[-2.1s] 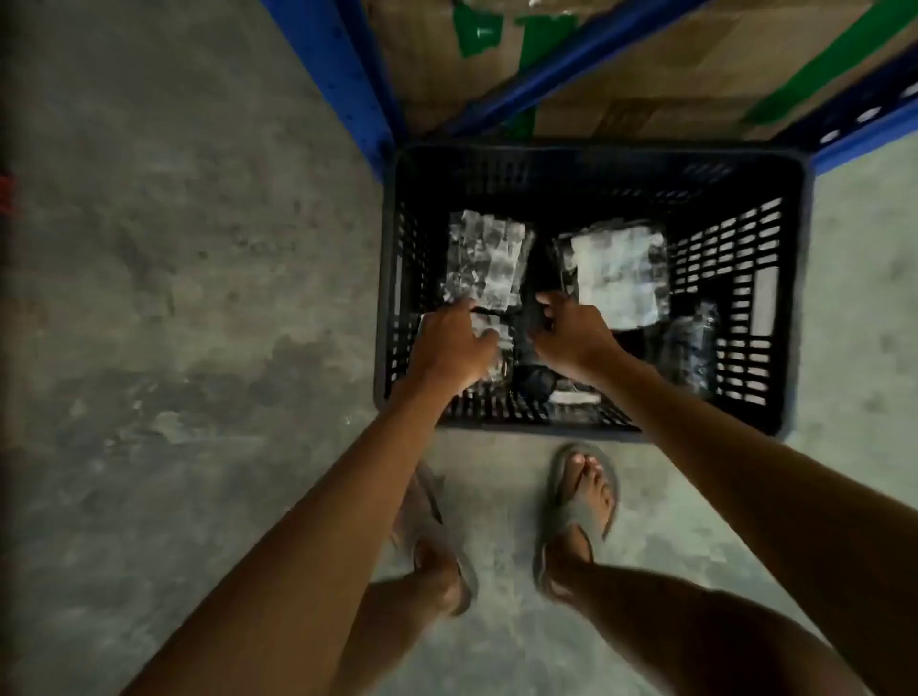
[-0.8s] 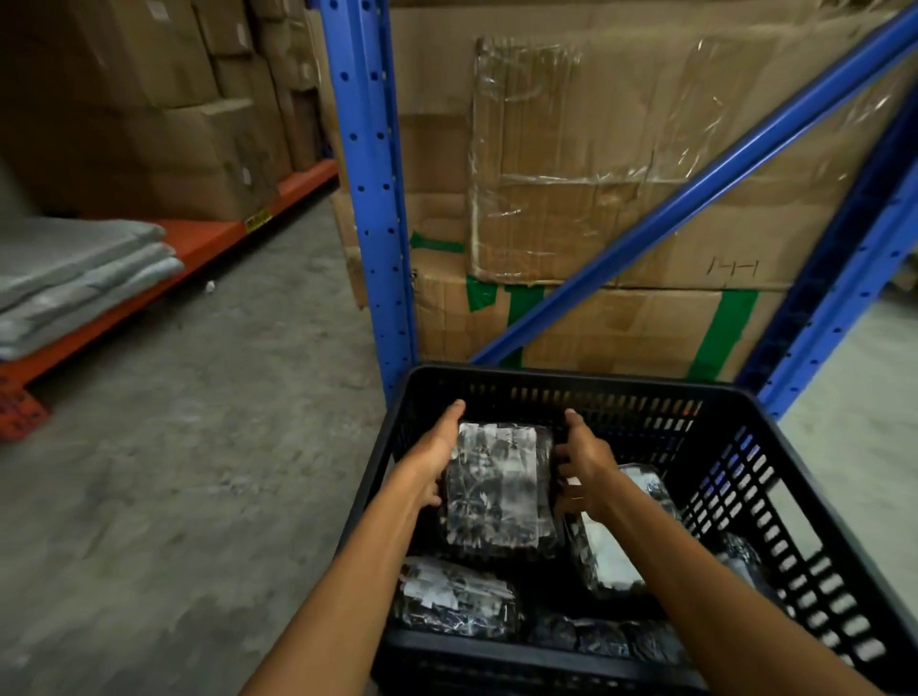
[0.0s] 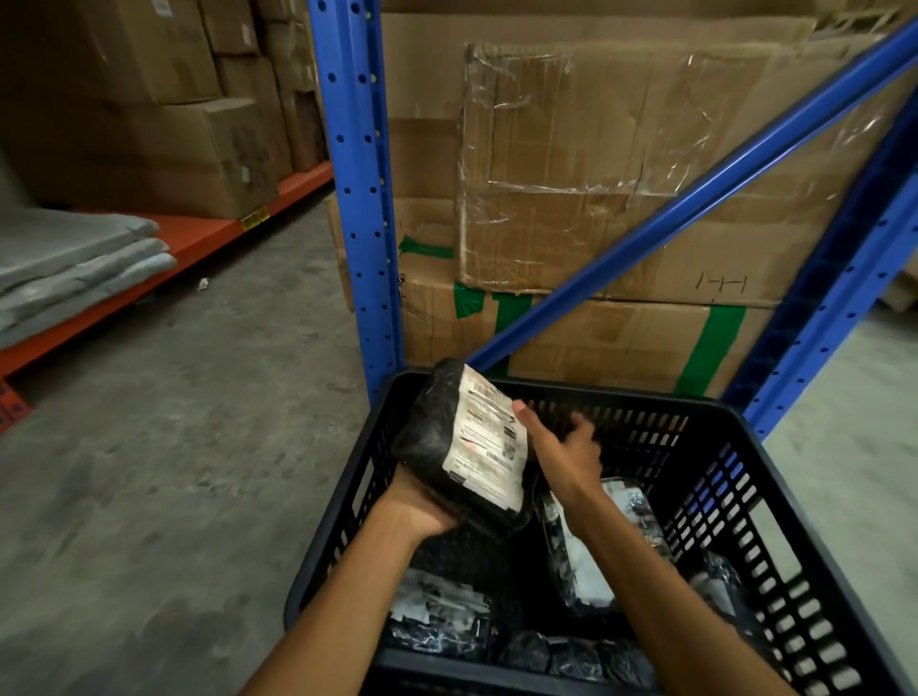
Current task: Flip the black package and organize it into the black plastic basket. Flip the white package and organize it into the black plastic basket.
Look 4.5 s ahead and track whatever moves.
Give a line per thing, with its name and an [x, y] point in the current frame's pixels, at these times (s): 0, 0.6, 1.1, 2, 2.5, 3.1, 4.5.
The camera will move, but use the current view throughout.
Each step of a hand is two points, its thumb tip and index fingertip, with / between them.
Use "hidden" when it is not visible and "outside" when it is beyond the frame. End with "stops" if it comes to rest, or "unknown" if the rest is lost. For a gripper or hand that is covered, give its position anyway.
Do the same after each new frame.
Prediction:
black wrapped package with shipping label: [466, 446] [470, 505] [455, 509] [451, 526] stops
black package with white-taped back: [602, 545] [602, 545] [602, 545] [605, 546] [575, 516] [509, 476] [490, 496]
left hand: [450, 425]/[492, 431] [449, 473]/[440, 479] [431, 505]/[421, 490] [569, 512]/[556, 534] [522, 447]/[510, 493] [466, 423]/[440, 405] [471, 449]/[470, 468]
right hand: [511, 404]/[559, 416] [489, 484]/[488, 500] [458, 518]/[503, 506] [639, 498]/[647, 514] [610, 451]/[609, 476] [531, 457]/[534, 465] [510, 421]/[499, 432]

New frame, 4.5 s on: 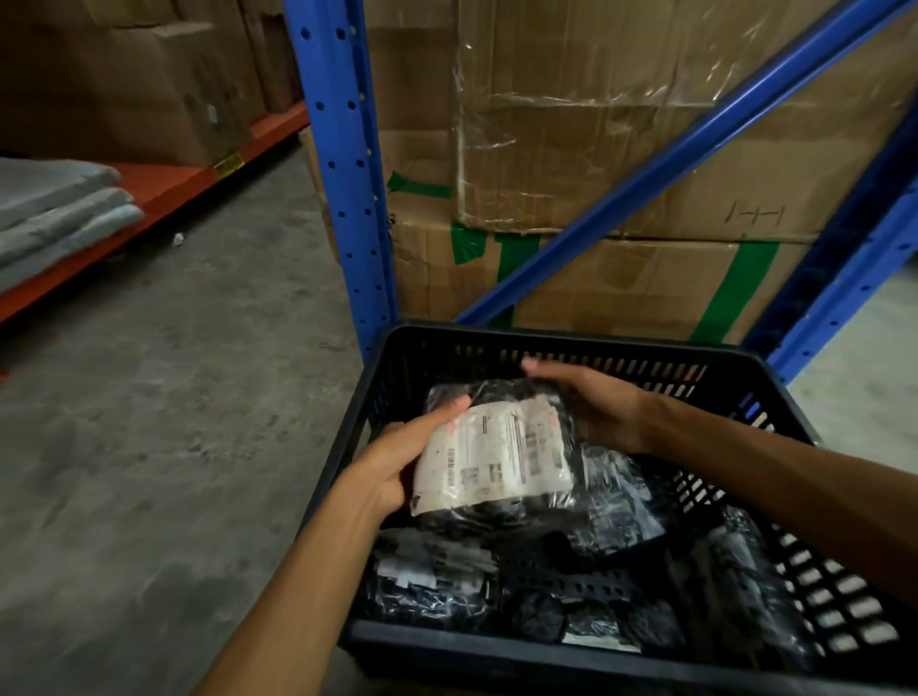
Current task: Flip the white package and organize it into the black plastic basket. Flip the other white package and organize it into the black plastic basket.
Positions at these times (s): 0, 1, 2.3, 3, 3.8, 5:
black package with white-taped back: [498, 456] [457, 441] [451, 484] stops
black package with handwritten white label: [433, 578] [433, 578] [431, 574] [474, 426] [524, 372] [507, 538]
left hand: [477, 408]/[475, 427] [436, 456]/[425, 440] [393, 593]/[406, 564] [443, 359]/[445, 373] [407, 348]/[454, 374] [529, 502]/[504, 488]
right hand: [519, 376]/[506, 388] [459, 439]/[465, 429] [449, 588]/[438, 573] [550, 338]/[505, 379] [562, 325]/[567, 322] [560, 532]/[540, 496]

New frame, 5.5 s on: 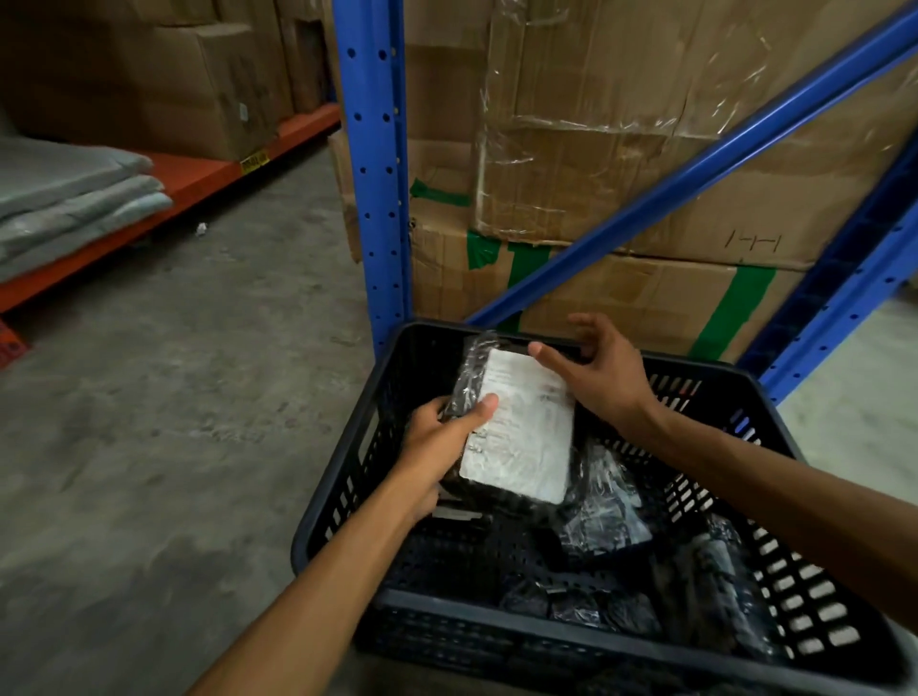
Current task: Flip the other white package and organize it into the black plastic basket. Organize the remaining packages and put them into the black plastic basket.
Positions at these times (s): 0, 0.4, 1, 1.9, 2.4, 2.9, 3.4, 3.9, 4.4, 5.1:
black package with handwritten white label: [514, 426] [472, 409] [463, 439] [451, 435] stops
small black package with grey tape: [602, 505] [602, 505] [602, 505] [631, 480] [653, 459] [693, 414] [672, 454] [626, 468] [603, 477] [635, 502]
left hand: [499, 402]/[488, 403] [450, 383]/[442, 402] [444, 416]/[425, 394] [583, 455]/[559, 468] [591, 420]/[570, 442] [582, 392]/[548, 391] [594, 429]/[576, 405] [567, 474]/[563, 484] [551, 487]/[538, 479] [492, 610]/[536, 599]
right hand: [532, 345]/[564, 320] [509, 390]/[499, 382] [484, 430]/[482, 432] [607, 470]/[610, 470] [621, 440]/[615, 466] [654, 406]/[670, 416] [650, 432]/[654, 435] [610, 452]/[625, 456] [587, 490]/[601, 492] [624, 640]/[575, 586]

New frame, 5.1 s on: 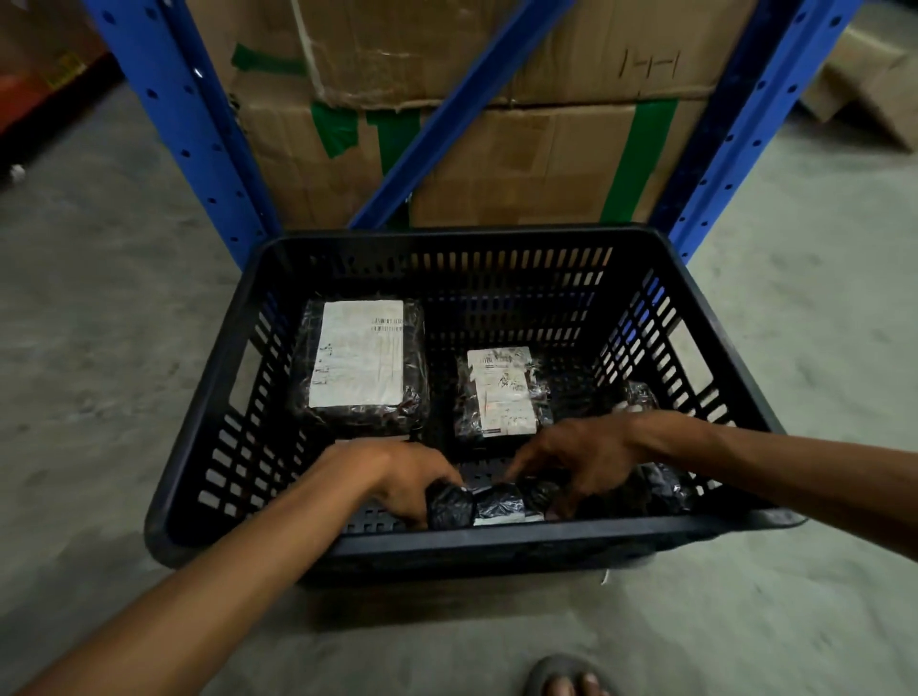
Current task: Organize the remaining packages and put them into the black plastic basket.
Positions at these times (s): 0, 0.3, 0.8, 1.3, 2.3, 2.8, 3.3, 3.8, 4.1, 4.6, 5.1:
black package with torn white label: [496, 504] [509, 456] [499, 355] [490, 291] [502, 367] [517, 369] [528, 381] stops
black package with barcode and QR label: [653, 466] [653, 466] [653, 466] [653, 466] [653, 466] [653, 466] [657, 444] [633, 423] [581, 346] [531, 304] [509, 350]
left hand: [420, 524]/[468, 500] [436, 472]/[461, 442] [464, 335]/[435, 289] [485, 312]/[435, 273] [469, 379]/[442, 356] [522, 383]/[486, 333] [714, 452]/[631, 437] [641, 432]/[609, 411] [494, 304]/[509, 309] [446, 269]/[469, 284] [458, 325]/[439, 318]
right hand: [550, 519]/[503, 479] [547, 422]/[521, 387] [554, 272]/[528, 295] [540, 316]/[536, 299] [523, 358]/[522, 344] [592, 345]/[588, 342] [620, 391]/[621, 391] [594, 360]/[624, 362] [585, 217]/[558, 261] [588, 286]/[573, 264] [547, 357]/[563, 326]

